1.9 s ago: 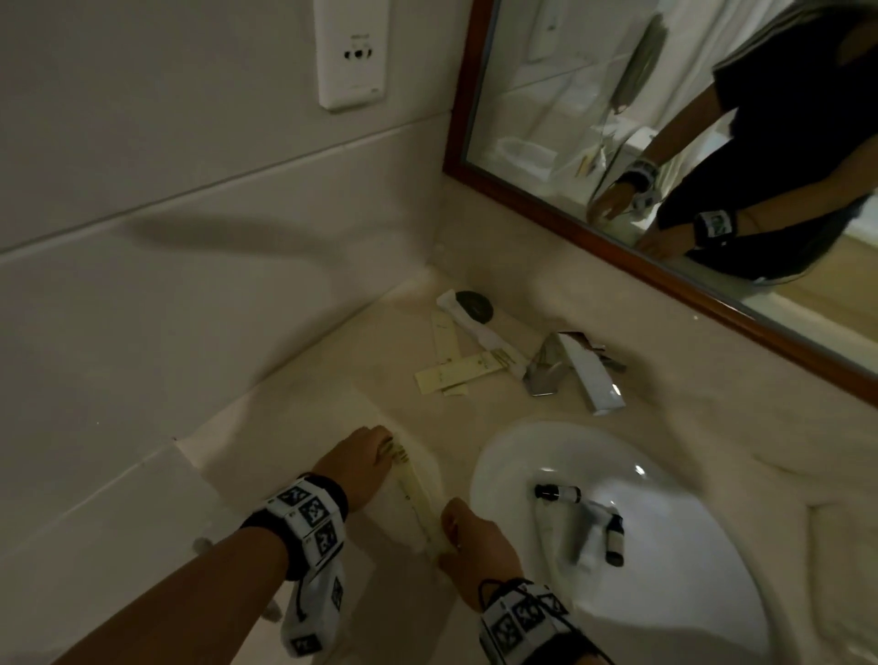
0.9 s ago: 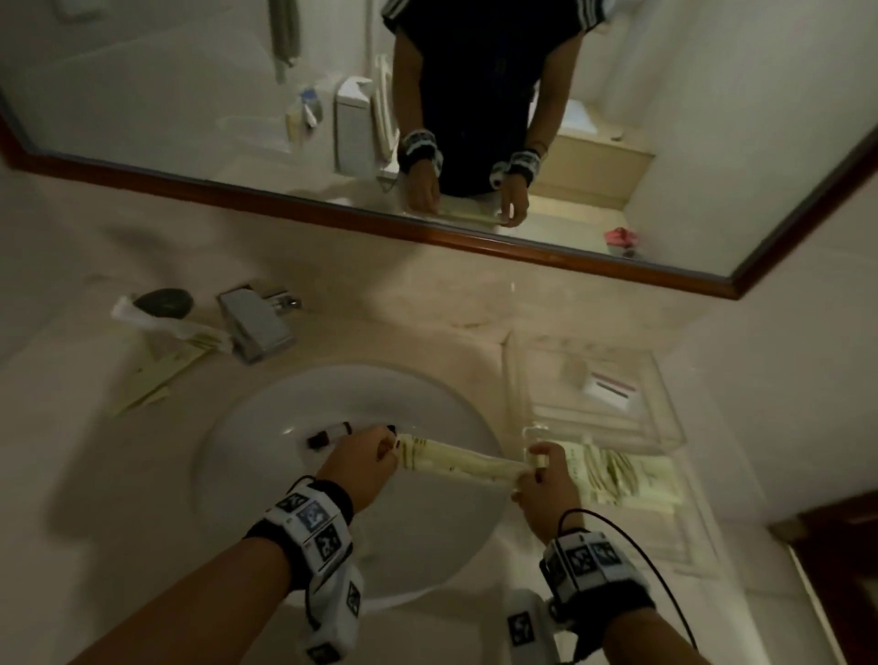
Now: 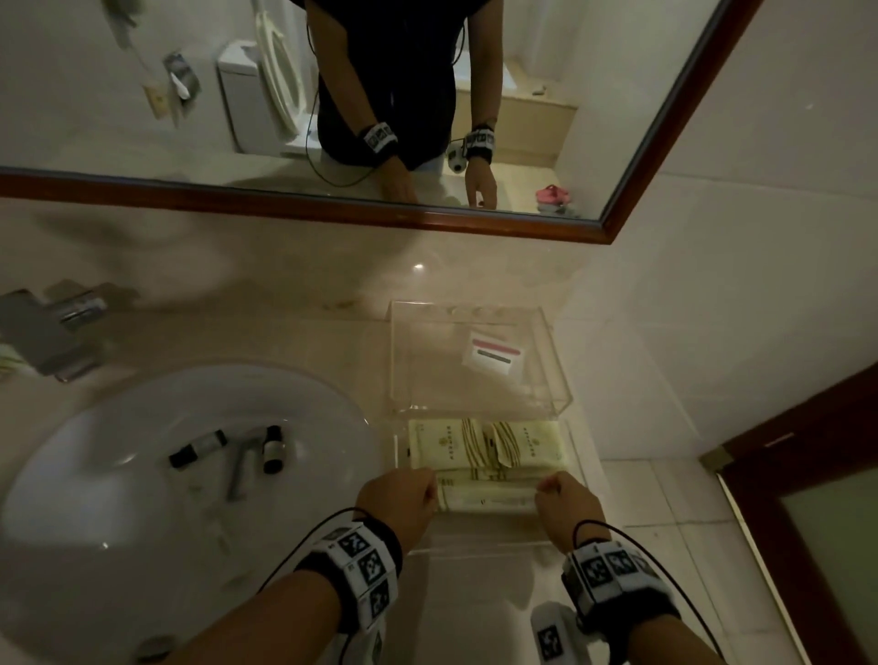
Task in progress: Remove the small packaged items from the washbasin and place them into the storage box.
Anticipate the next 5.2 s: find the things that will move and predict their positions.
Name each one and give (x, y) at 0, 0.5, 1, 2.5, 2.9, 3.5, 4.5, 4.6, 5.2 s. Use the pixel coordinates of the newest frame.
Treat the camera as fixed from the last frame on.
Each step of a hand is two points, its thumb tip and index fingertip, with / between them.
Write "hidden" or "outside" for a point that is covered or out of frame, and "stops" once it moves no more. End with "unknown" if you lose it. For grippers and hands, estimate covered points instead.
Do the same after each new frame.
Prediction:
long cream packet: (488, 498) (485, 498) (435, 510) stops
flat cream packet: outside outside outside outside outside outside (165, 462) (221, 462) (458, 478)
left hand: (432, 488)/(434, 490) (425, 498)/(435, 500) (317, 459)/(321, 461) outside outside outside (77, 491)/(54, 487) (145, 481)/(120, 481) (388, 490)/(399, 473)
right hand: (544, 492)/(540, 488) (537, 496)/(538, 487) (435, 447)/(435, 440) outside/(35, 381) (10, 397)/(53, 370) (14, 401)/(47, 382) (257, 436)/(260, 458) (311, 441)/(308, 463) (520, 483)/(519, 494)

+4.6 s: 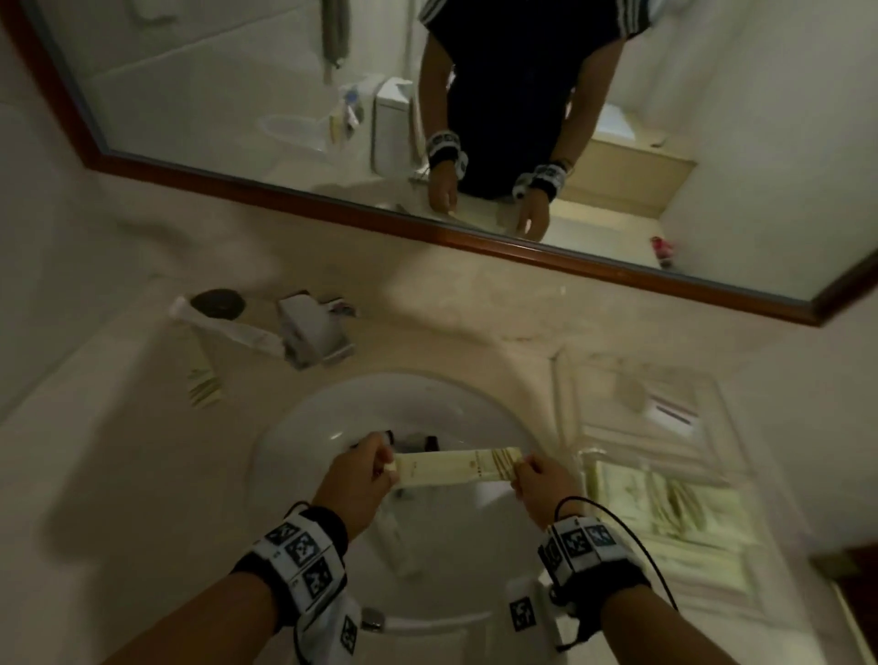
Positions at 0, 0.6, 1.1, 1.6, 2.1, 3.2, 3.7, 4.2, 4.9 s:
flat cream packet: (456, 468) (654, 530) (660, 550) (636, 548) stops
flat cream packet: (199, 369) (199, 369) (199, 369) (199, 369) (199, 369) (199, 369) (208, 380) (230, 405) (340, 451)
left hand: (396, 471)/(392, 468) (589, 525)/(598, 511) (594, 523)/(607, 514) (567, 502)/(569, 485) (353, 452)/(356, 438) (161, 367)/(153, 346) (166, 353)/(158, 337) (163, 390)/(162, 382) (272, 446)/(266, 425)
right hand: (518, 463)/(515, 483) (711, 548)/(705, 559) (717, 562)/(707, 574) (682, 509)/(682, 513) (450, 437)/(451, 448) (183, 391)/(224, 363) (211, 396)/(228, 373) (253, 401)/(250, 406) (394, 458)/(390, 446)

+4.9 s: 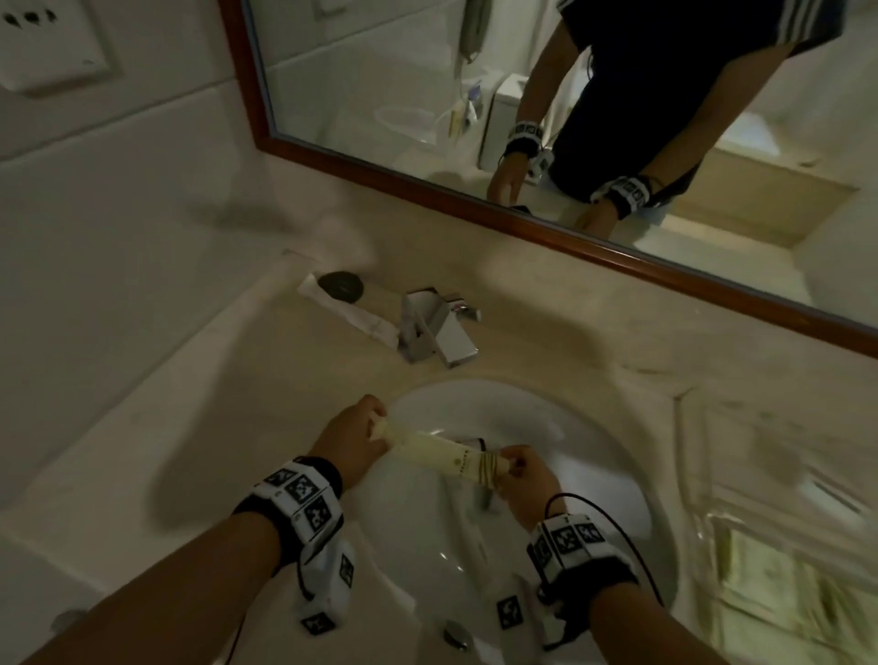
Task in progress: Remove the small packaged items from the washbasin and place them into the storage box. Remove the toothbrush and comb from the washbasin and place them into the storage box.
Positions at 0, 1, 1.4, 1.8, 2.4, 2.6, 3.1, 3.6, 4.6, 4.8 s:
flat cream packet: (442, 454) (748, 602) (816, 648) (828, 664) (820, 655) stops
left hand: (388, 439)/(382, 416) (682, 562)/(693, 569) (761, 615)/(779, 620) (773, 627)/(781, 622) (753, 617)/(769, 617) (747, 610)/(767, 606) (609, 529)/(614, 521) (471, 512)/(475, 501) (456, 498)/(462, 479) (461, 489)/(457, 468)
right hand: (501, 476)/(496, 461) (838, 649)/(842, 648) outside outside outside outside (722, 565)/(719, 547) (556, 522)/(557, 515) (472, 566)/(488, 552) (478, 564)/(485, 555)

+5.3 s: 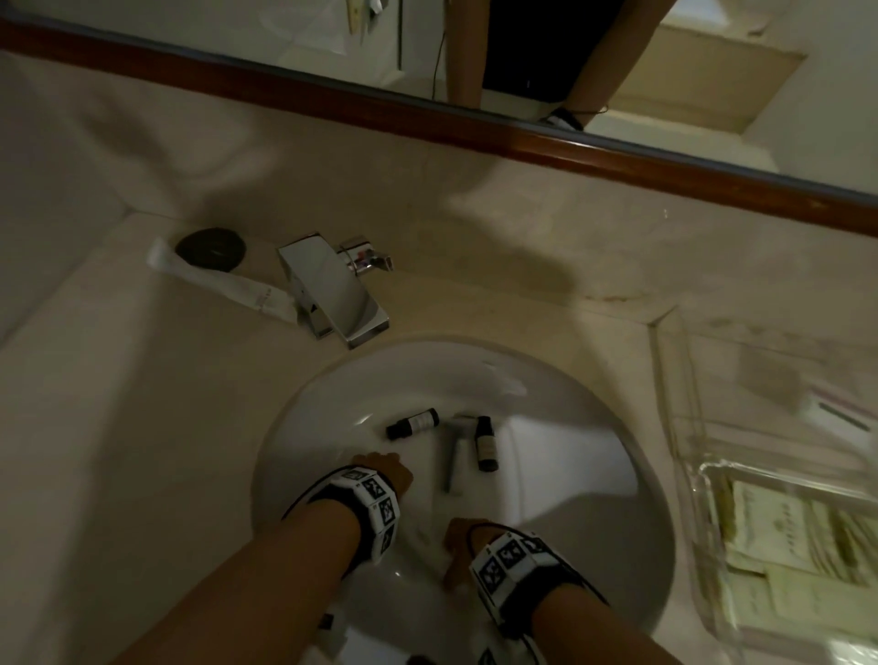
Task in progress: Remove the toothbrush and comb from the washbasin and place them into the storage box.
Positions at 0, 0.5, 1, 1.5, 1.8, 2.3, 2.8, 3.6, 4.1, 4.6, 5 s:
toothbrush in white wrapper: (423, 532) (446, 538) (592, 540) (776, 604) (781, 619) (768, 618) (761, 613) stops
left hand: (390, 491)/(389, 482) (391, 528)/(391, 494) (551, 527)/(549, 534) (768, 618)/(754, 588) (783, 631)/(774, 601) (759, 628)/(753, 619) (752, 633)/(745, 619) (542, 528)/(536, 506) (319, 506)/(328, 472) (156, 411)/(172, 376) (149, 333)/(156, 280)
right hand: (444, 581)/(451, 546) (492, 597)/(483, 561) (687, 592)/(663, 566) outside outside outside outside (671, 546)/(661, 555) (458, 494)/(457, 522) (275, 429)/(284, 402) (248, 352)/(259, 296)

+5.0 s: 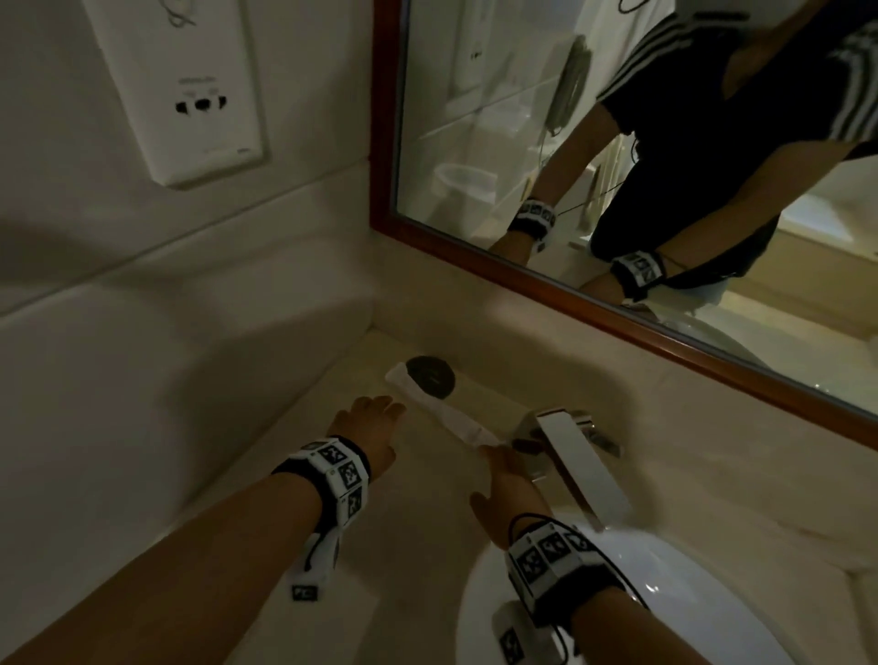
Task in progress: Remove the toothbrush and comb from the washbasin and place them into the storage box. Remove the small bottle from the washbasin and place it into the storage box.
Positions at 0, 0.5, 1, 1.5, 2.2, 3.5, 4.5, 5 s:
comb in white wrapper: (443, 410) (440, 416) (430, 482) (524, 583) outside outside outside outside
left hand: (392, 448)/(402, 402) (390, 411)/(411, 376) (380, 461)/(392, 437) (458, 543)/(459, 537) outside outside outside outside
right hand: (472, 492)/(483, 440) (476, 456)/(470, 423) (477, 503)/(472, 488) (595, 613)/(571, 589) outside outside outside outside

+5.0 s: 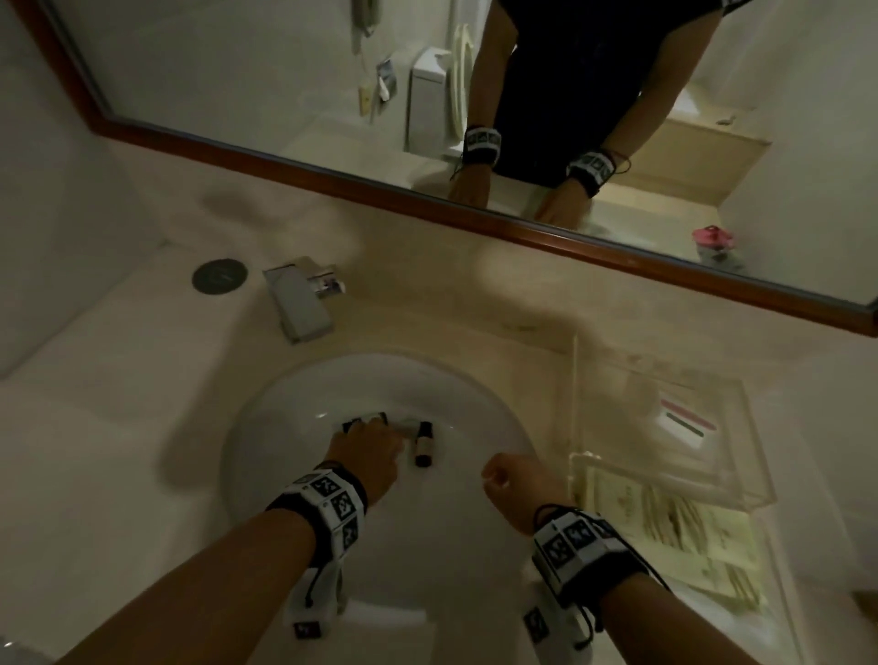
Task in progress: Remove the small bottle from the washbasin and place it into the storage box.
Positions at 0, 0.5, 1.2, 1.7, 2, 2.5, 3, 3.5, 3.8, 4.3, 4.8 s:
small dark bottle with white label: (365, 422) (365, 422) (379, 426) (398, 423) (452, 433) (608, 483) (637, 550) (633, 564) (632, 576) (627, 585) (632, 585)
small dark bottle with white label: (424, 444) (424, 444) (426, 441) (436, 432) (495, 435) (694, 525) (721, 580) (712, 600) (708, 598) (705, 600) (703, 605)
left hand: (397, 454)/(398, 437) (363, 427)/(369, 419) (371, 427)/(376, 417) (384, 427)/(391, 413) (444, 436)/(450, 422) (588, 479)/(596, 468) (614, 541)/(624, 529) (621, 552)/(623, 545) (617, 562)/(615, 556) (632, 580)/(613, 566) (644, 580)/(630, 544)
right hand: (489, 476)/(485, 473) (430, 457)/(435, 454) (419, 437)/(435, 438) (429, 440)/(446, 431) (490, 452)/(498, 432) (696, 547)/(690, 523) (757, 608)/(728, 565) (737, 608)/(701, 564) (731, 601)/(703, 580) (717, 601)/(706, 581) (710, 592)/(716, 568)

